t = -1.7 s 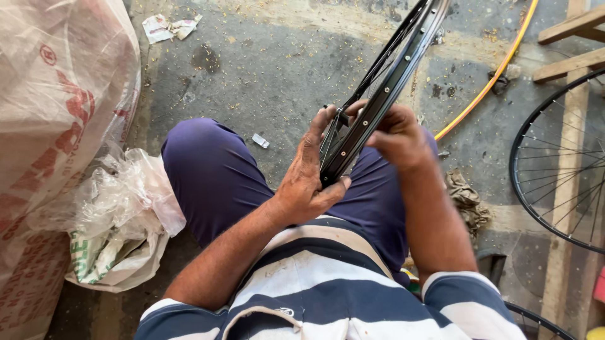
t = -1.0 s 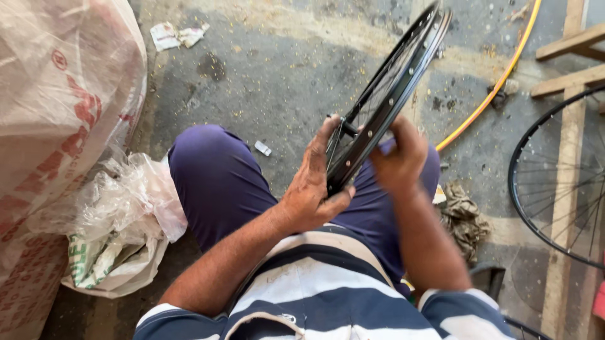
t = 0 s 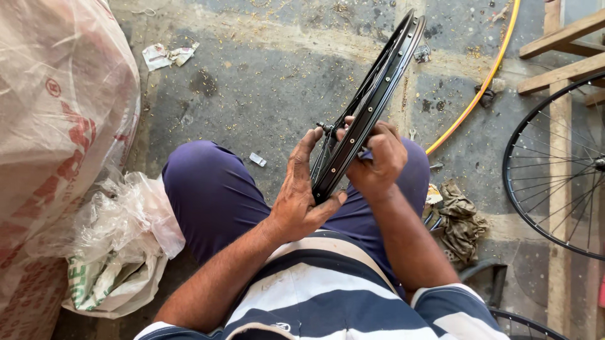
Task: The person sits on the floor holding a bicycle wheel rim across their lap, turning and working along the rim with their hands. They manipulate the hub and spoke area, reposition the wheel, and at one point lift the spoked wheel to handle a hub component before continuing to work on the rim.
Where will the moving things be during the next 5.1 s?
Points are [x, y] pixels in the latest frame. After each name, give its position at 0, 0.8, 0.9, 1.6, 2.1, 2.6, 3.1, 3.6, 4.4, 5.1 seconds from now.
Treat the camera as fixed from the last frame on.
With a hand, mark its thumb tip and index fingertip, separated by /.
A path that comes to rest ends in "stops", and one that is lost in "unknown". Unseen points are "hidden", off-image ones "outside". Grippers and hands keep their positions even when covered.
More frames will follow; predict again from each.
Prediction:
black spoked bicycle wheel: [364, 113] [354, 120] [352, 121] [368, 119] [359, 128] [350, 136] [368, 151] [362, 150] [359, 140] [359, 141]
left hand: [341, 197]/[309, 132] [367, 152]/[346, 72] [369, 127]/[363, 53] [345, 195]/[333, 131] [322, 125]/[333, 116] [342, 136]/[359, 124] [382, 141]/[399, 123] [366, 141]/[382, 125] [341, 158]/[356, 146] [345, 154]/[361, 140]
right hand: [340, 139]/[358, 145] [343, 155]/[347, 131] [351, 150]/[361, 124] [368, 159]/[348, 129] [350, 150]/[360, 133] [427, 136]/[424, 137] [478, 131]/[446, 134] [467, 113]/[439, 128] [407, 120]/[418, 117] [405, 126]/[406, 117]

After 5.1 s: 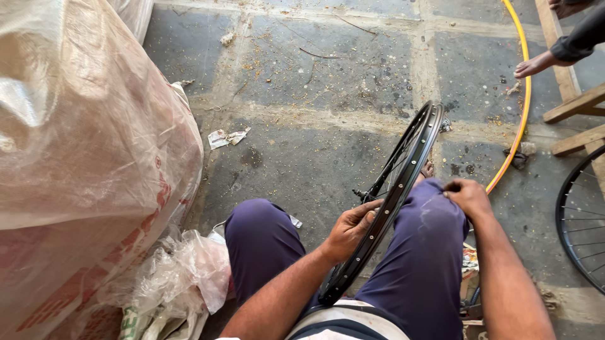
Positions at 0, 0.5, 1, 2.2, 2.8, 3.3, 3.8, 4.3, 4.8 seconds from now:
black spoked bicycle wheel: [388, 200] [390, 201] [385, 202] [385, 201] [384, 197] [386, 196] [385, 184] stops
small metal spoke wrench: hidden hidden hidden hidden [475, 191] [379, 188] [388, 215] [398, 207] [399, 212]
left hand: [375, 212]/[389, 199] [375, 215]/[388, 202] [370, 216]/[383, 202] [359, 224]/[374, 210] [364, 215]/[377, 202] [381, 186]/[400, 206] [352, 191]/[377, 200] [370, 189]/[388, 196] [365, 199]/[384, 198]
right hand: [434, 187]/[434, 179] [437, 197]/[441, 189] [443, 205]/[439, 202] [443, 208]/[444, 204] [450, 183]/[460, 177] [385, 219]/[380, 191] [361, 202]/[393, 212] [380, 211]/[375, 183] [378, 206]/[391, 200]

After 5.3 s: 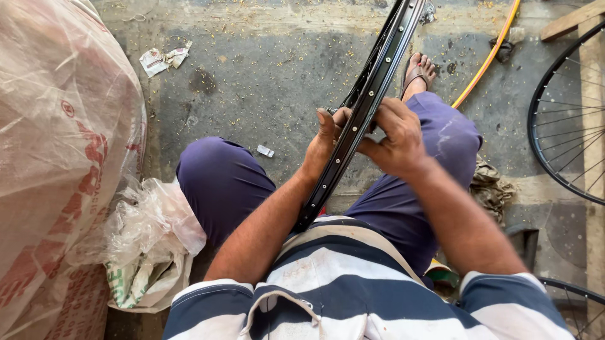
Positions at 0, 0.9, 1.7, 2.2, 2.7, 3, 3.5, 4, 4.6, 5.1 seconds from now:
black spoked bicycle wheel: [361, 111] [369, 108] [357, 95] [364, 100] [360, 100] [347, 101] [349, 100] [349, 98] [349, 103] [357, 103]
small metal spoke wrench: [375, 133] [381, 135] hidden hidden hidden hidden [359, 123] [364, 123] [355, 114] [347, 106]
left hand: [323, 118]/[364, 129] [344, 123]/[360, 123] [353, 146]/[339, 127] [362, 158]/[320, 110] [360, 154]/[335, 113] [373, 116]/[340, 39] [338, 160]/[326, 93] [344, 167]/[310, 96] [353, 170]/[311, 98] [342, 107]/[363, 101]
right hand: [348, 139]/[352, 112] [352, 145]/[348, 115] [358, 128]/[353, 118] [359, 145]/[345, 113] [347, 137]/[360, 121] [358, 118]/[355, 112] [351, 105]/[349, 98] [340, 108]/[358, 114] [355, 132]/[338, 117] [358, 127]/[365, 99]

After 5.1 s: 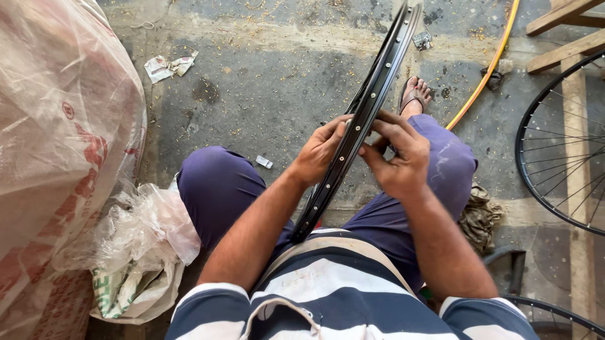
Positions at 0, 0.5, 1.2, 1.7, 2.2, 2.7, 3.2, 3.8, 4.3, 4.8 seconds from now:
small metal spoke wrench: [351, 123] [376, 149] hidden hidden hidden hidden hidden [368, 145] stops
left hand: [344, 124]/[364, 119] [346, 137]/[364, 130] [378, 108]/[360, 48] [350, 185]/[344, 116] [351, 188]/[329, 114] [366, 192]/[335, 118] [360, 186]/[330, 117] [358, 186]/[322, 115] [359, 188]/[324, 118] [353, 188]/[324, 120]
right hand: [360, 144]/[368, 118] [345, 131]/[370, 133] [360, 123]/[356, 123] [360, 152]/[364, 137] [347, 148]/[353, 120] [374, 153]/[364, 121] [339, 136]/[347, 112] [337, 137]/[361, 140] [343, 150]/[344, 116] [336, 130]/[342, 110]

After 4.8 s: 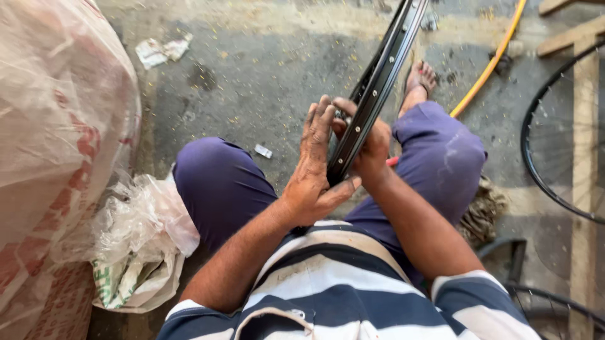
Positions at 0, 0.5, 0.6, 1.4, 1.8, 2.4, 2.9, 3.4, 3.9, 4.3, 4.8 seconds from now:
black spoked bicycle wheel: [365, 109] [361, 106] [359, 106] [356, 106] [352, 106] [374, 103] [381, 102] [375, 104] [347, 94] stops
small metal spoke wrench: [370, 135] [370, 136] [369, 132] [365, 128] [377, 101] [385, 126] hidden hidden hidden hidden hidden
left hand: [355, 179]/[325, 108] [352, 178]/[324, 104] [353, 177]/[322, 104] [360, 169]/[326, 91] [346, 156]/[339, 81] [356, 180]/[340, 104] [359, 182]/[343, 107] [355, 181]/[340, 107] [339, 167]/[312, 92] [333, 165]/[305, 94] [339, 164]/[311, 93]
right hand: [338, 119]/[344, 98] [338, 126]/[366, 123] [347, 128]/[356, 116] [347, 134]/[358, 119] [389, 116]/[389, 106] [348, 114]/[381, 108] [384, 141]/[358, 112] [343, 140]/[336, 116] [337, 126]/[324, 99] [336, 120]/[329, 92] [342, 114]/[349, 97]

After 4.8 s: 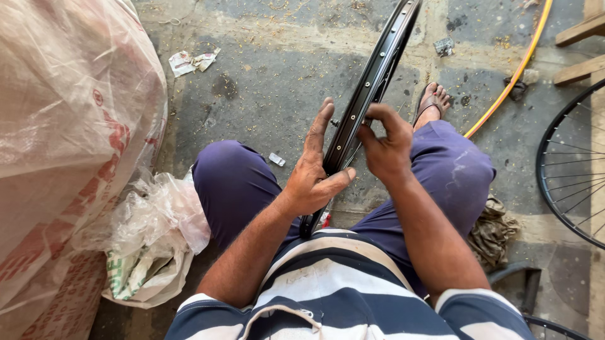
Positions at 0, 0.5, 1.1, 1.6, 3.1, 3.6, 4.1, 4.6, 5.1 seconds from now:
black spoked bicycle wheel: [361, 111] [372, 121] [376, 119] [374, 125] [364, 123] [357, 118] [376, 123] [368, 127] [366, 126]
small metal spoke wrench: hidden hidden [391, 136] [376, 117] hidden [371, 128] hidden hidden hidden
left hand: [349, 173]/[326, 105] [365, 184]/[342, 112] [361, 184]/[349, 109] [370, 114]/[391, 126] [349, 81]/[354, 82] [370, 130]/[366, 60] [359, 191]/[350, 118] [353, 190]/[345, 117] [345, 137]/[363, 130]
right hand: [355, 127]/[362, 112] [393, 117]/[379, 107] [370, 120]/[390, 121] [380, 141]/[385, 108] [366, 136]/[368, 114] [377, 134]/[376, 120] [381, 141]/[377, 126] [366, 149]/[364, 124] [357, 141]/[369, 130]

